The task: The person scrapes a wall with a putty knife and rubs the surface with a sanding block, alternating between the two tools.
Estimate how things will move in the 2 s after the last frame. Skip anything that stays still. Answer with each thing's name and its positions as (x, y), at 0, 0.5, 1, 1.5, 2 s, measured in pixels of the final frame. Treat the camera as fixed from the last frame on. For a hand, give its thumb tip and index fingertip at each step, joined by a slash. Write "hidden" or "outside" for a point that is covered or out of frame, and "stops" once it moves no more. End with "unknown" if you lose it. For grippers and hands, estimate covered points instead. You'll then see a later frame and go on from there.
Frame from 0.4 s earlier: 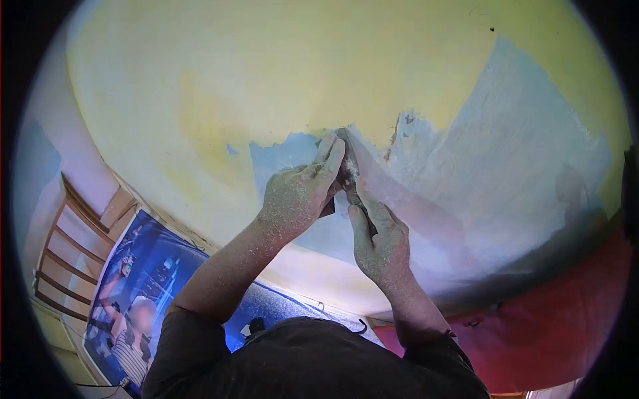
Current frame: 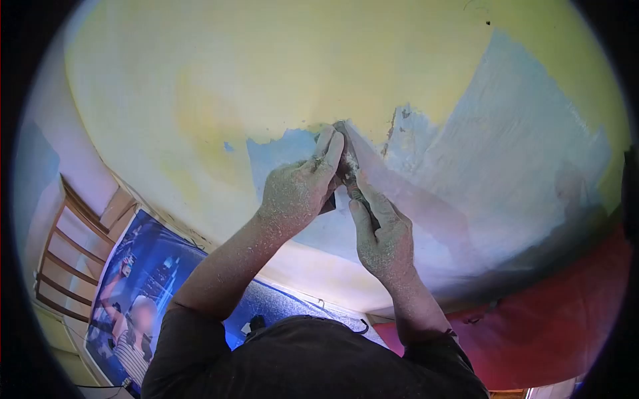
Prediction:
metal putty knife: (348, 170) (360, 181) (376, 207) (376, 182) (364, 162)
dark sanding block: (326, 200) (334, 210) (348, 231) (347, 211) (337, 190)
left hand: (337, 181)/(337, 133) (341, 190)/(348, 145) (360, 213)/(370, 171) (358, 191)/(363, 148) (346, 171)/(350, 123)
right hand: (354, 207)/(361, 172) (365, 217)/(373, 185) (378, 236)/(386, 206) (379, 220)/(387, 188) (371, 200)/(374, 170)

